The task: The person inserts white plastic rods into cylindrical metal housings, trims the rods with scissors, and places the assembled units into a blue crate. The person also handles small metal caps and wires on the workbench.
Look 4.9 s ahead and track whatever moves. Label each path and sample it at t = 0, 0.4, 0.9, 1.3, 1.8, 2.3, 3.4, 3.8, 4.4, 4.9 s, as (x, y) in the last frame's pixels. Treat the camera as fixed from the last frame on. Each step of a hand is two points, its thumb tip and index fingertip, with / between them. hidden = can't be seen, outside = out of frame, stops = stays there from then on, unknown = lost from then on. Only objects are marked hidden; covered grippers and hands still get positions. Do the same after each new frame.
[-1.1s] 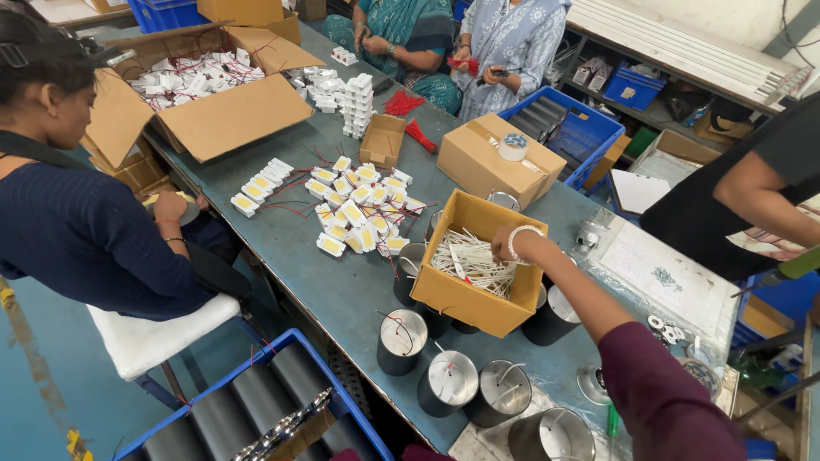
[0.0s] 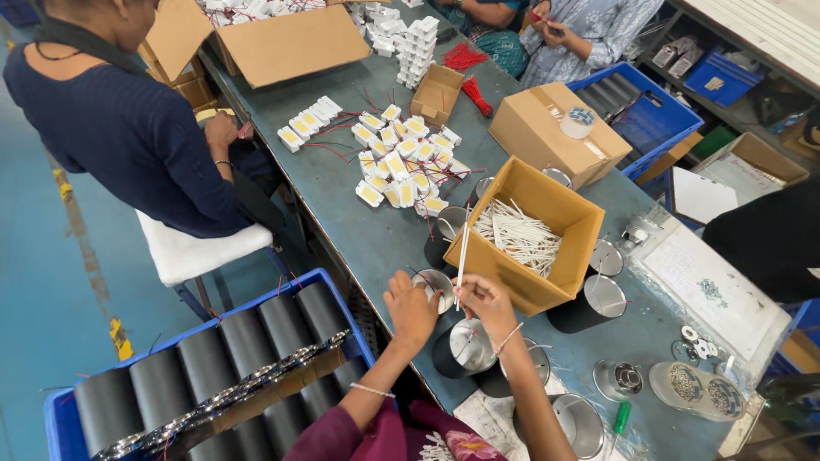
white plastic rod: (461, 266) (482, 277) (479, 276) (478, 276) (472, 275) (459, 275) (441, 270) (428, 279) (430, 289) (423, 300)
white plastic rod: (464, 256) (486, 274) (484, 274) (483, 276) (478, 278) (468, 283) (450, 267) (423, 277) (433, 283) (440, 288)
left hand: (439, 294)/(423, 286) (436, 295)/(439, 286) (437, 304)/(445, 294) (438, 304)/(445, 294) (440, 305)/(446, 295) (443, 311)/(440, 295) (437, 304)/(438, 299) (431, 302)/(426, 290) (423, 298)/(425, 292) (416, 298)/(422, 287)
right hand: (458, 291)/(453, 285) (472, 292)/(470, 288) (465, 291)/(464, 287) (463, 291)/(462, 287) (460, 292)/(458, 289) (456, 293)/(455, 288) (444, 288)/(447, 287) (440, 297)/(441, 289) (434, 306)/(438, 300) (440, 306)/(438, 300)

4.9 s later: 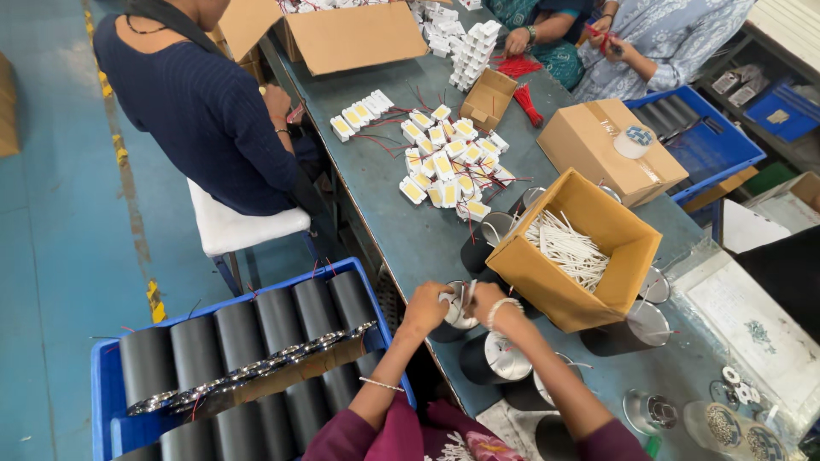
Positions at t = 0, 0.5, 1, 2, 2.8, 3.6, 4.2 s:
white plastic rod: (470, 293) (507, 271) (503, 259) (499, 254) (459, 300) (455, 301) hidden
left hand: (445, 300)/(452, 290) (465, 294)/(473, 286) (463, 293)/(472, 283) (463, 292)/(473, 283) (438, 298)/(447, 280) (458, 300)/(451, 276) (481, 337)/(475, 294)
right hand: (467, 312)/(466, 306) (491, 280)/(486, 278) (491, 266)/(490, 264) (482, 270)/(487, 270) (458, 300)/(453, 297) (577, 391)/(589, 416) (551, 401)/(554, 420)

